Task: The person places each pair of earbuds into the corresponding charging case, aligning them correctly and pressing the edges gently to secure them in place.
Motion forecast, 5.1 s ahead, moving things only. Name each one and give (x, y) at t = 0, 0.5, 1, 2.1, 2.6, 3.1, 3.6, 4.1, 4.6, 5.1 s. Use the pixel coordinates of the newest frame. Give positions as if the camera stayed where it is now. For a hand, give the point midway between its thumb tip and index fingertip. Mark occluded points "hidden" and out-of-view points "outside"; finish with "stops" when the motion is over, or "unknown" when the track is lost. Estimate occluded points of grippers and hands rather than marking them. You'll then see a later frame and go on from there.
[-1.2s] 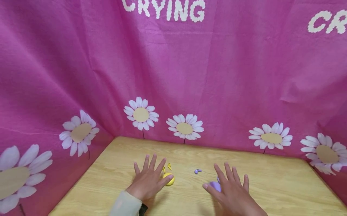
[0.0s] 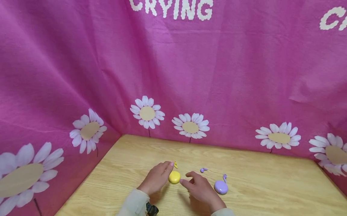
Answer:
left hand: (175, 162) (170, 164) (172, 166) (172, 170) (174, 170) stops
right hand: (184, 174) (184, 174) (182, 173) (182, 171) (182, 171) (180, 170) stops

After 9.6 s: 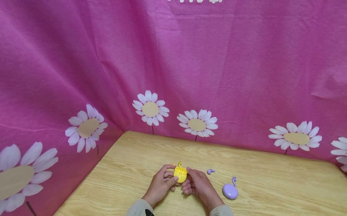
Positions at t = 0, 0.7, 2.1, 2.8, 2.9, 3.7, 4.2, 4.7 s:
yellow charging case: (181, 175) (181, 174) (176, 169) (176, 169) (176, 169) (177, 170) (178, 172) (180, 173)
yellow earbud: (179, 163) (179, 163) hidden hidden hidden (192, 173) (188, 170) (187, 171)
left hand: (179, 169) (179, 168) (173, 164) (174, 163) (174, 163) (177, 164) (178, 166) (179, 168)
right hand: (186, 168) (188, 169) (179, 165) (183, 171) (183, 172) (195, 164) (191, 164) (190, 165)

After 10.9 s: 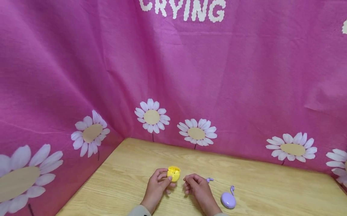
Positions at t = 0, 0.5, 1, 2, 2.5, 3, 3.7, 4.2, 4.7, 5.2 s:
right hand: (186, 175) (183, 174) (174, 169) (178, 175) (178, 175) (178, 176) (181, 175) (183, 172) (185, 169) (187, 168)

